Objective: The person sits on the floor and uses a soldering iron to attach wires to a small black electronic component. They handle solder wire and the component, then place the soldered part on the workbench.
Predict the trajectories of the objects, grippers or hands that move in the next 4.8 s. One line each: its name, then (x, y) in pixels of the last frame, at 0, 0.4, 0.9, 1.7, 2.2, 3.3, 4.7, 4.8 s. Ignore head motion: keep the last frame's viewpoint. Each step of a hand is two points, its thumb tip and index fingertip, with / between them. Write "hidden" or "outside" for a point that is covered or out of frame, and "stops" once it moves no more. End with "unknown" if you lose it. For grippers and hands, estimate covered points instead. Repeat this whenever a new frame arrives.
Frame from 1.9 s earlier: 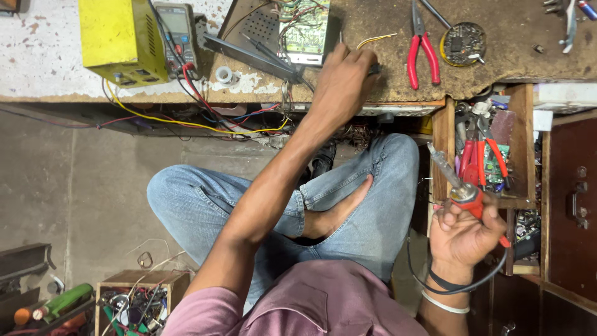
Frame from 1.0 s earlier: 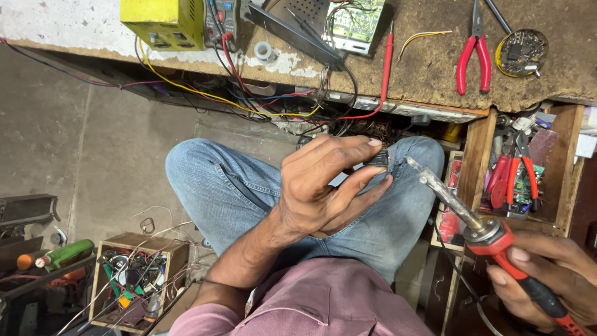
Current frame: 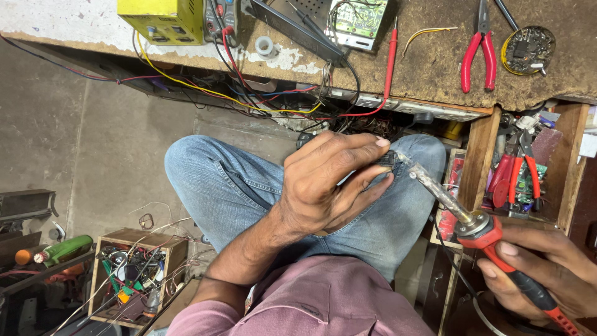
red and black soldering iron: (478, 230) (479, 229) (476, 229) (475, 234) (480, 239) (480, 242) (471, 244) (471, 242)
left hand: (390, 173)/(382, 148) (390, 174)/(382, 146) (389, 174)/(381, 146) (390, 174)/(381, 153) (389, 176)/(380, 151) (391, 176)/(389, 165) (390, 174)/(381, 166) (391, 174)/(382, 166)
right hand: (497, 251)/(479, 241) (503, 250)/(482, 242) (497, 254)/(480, 240) (486, 254)/(492, 224) (504, 261)/(485, 260) (501, 262)/(472, 249) (493, 263)/(472, 262) (493, 261)/(470, 258)

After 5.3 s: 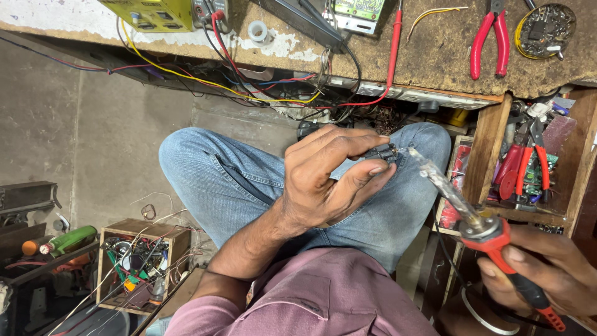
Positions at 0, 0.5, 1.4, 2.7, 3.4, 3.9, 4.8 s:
red and black soldering iron: (484, 231) (496, 239) (489, 240) (495, 237) (519, 214) (514, 196) (476, 199)
small black electronic component: (382, 154) (385, 159) (389, 165) (383, 163) (269, 52) (320, 154) (350, 218)
small white solder wire spool: (257, 31) (257, 31) (257, 31) (257, 31) (248, 24) (322, 140) (359, 213)
left hand: (393, 166)/(387, 156) (391, 174)/(379, 144) (390, 177)/(379, 162) (391, 179)/(372, 157) (278, 57)/(265, 42) (316, 160)/(316, 140) (344, 235)/(353, 206)
right hand: (504, 254)/(482, 251) (505, 254)/(497, 226) (509, 264)/(483, 251) (525, 261)/(518, 233) (533, 257)/(544, 231) (546, 222)/(526, 205) (515, 209)/(490, 200)

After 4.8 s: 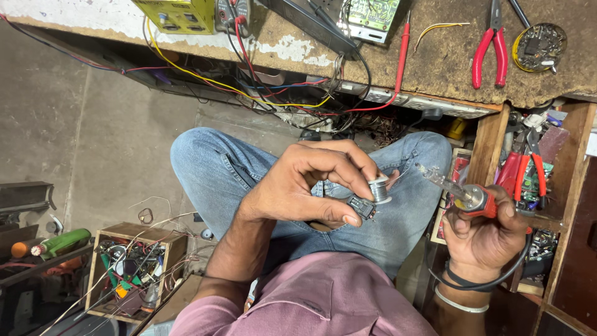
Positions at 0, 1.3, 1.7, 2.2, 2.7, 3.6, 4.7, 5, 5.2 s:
red and black soldering iron: (475, 201) (478, 191) (487, 188) (485, 207) (458, 227) (460, 228) (455, 223) stops
small black electronic component: (362, 207) (279, 43) (285, 43) (332, 100) (360, 165) (360, 168) (364, 163) stops
small white solder wire spool: (379, 189) hidden hidden (282, 36) stops
left hand: (355, 223)/(365, 196) (289, 48)/(276, 34) (294, 49)/(281, 35) (336, 112)/(321, 89) (385, 179)/(371, 178) (385, 183)/(375, 179) stops
right hand: (511, 210)/(487, 202) (508, 210)/(489, 205) (515, 207)/(498, 198) (510, 240)/(516, 223) (465, 254)/(491, 238) (464, 256)/(488, 240) (461, 253)/(484, 237) stops

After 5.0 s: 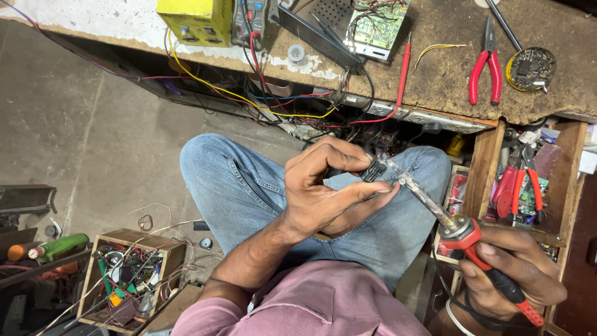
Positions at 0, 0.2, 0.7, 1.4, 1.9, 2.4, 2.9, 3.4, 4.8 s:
red and black soldering iron: (458, 232) (457, 232) (457, 234) (459, 237) (459, 238) (463, 244) (456, 255) (489, 248) (454, 262)
left hand: (392, 194)/(381, 184) (394, 192)/(381, 184) (391, 194)/(367, 175) (398, 196)/(385, 183) (398, 197)/(387, 183) (391, 200)/(365, 176) (363, 185)/(356, 168) (363, 187)/(351, 171) (369, 191)/(362, 175)
right hand: (461, 261)/(485, 246) (460, 260)/(483, 244) (461, 261)/(485, 246) (462, 269)/(487, 250) (463, 271)/(487, 253) (465, 273)/(489, 256) (472, 277)/(478, 253) (484, 274)/(507, 261) (476, 287)/(452, 266)

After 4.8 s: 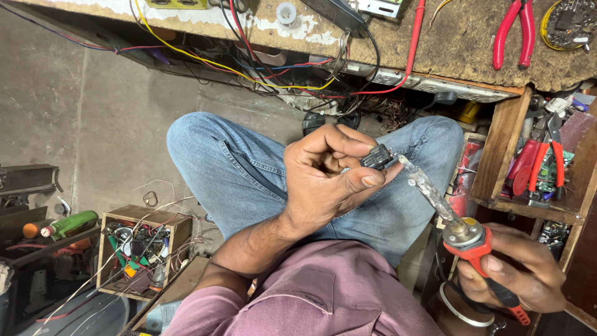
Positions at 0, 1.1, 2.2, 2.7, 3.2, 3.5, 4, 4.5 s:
small black electronic component: (377, 158) (376, 160) (356, 141) (358, 123) (371, 115) (366, 123) (348, 130) hidden
short yellow and pink wire pair: (440, 7) (440, 7) (440, 7) (440, 7) (440, 7) outside outside (419, 162)
left hand: (372, 174)/(364, 154) (367, 176)/(363, 158) (358, 153)/(341, 135) (355, 132)/(345, 116) (366, 120)/(363, 108) (360, 131)/(366, 110) (348, 116)/(367, 118) (391, 126)/(402, 142)
right hand: (488, 265)/(462, 242) (488, 259)/(475, 238) outside unknown

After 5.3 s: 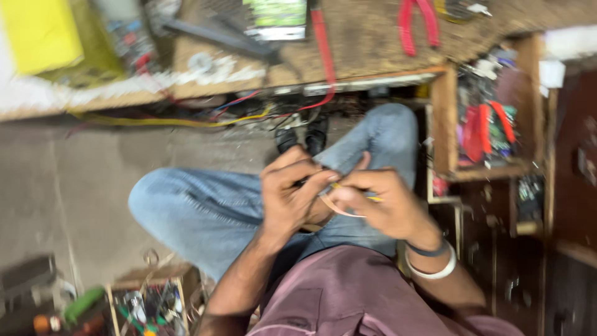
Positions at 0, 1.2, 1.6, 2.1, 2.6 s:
short yellow and pink wire pair: (347, 197) (348, 180) (228, 245) (299, 198) (320, 193)
left hand: (331, 173)/(329, 170) (333, 168)/(332, 182) (231, 210)/(257, 203) (304, 211)/(303, 194) (318, 193)/(345, 206)
right hand: (338, 190)/(331, 195) (407, 150)/(398, 184) (407, 144)/(403, 157) (342, 182)/(344, 171) (385, 172)/(394, 168)

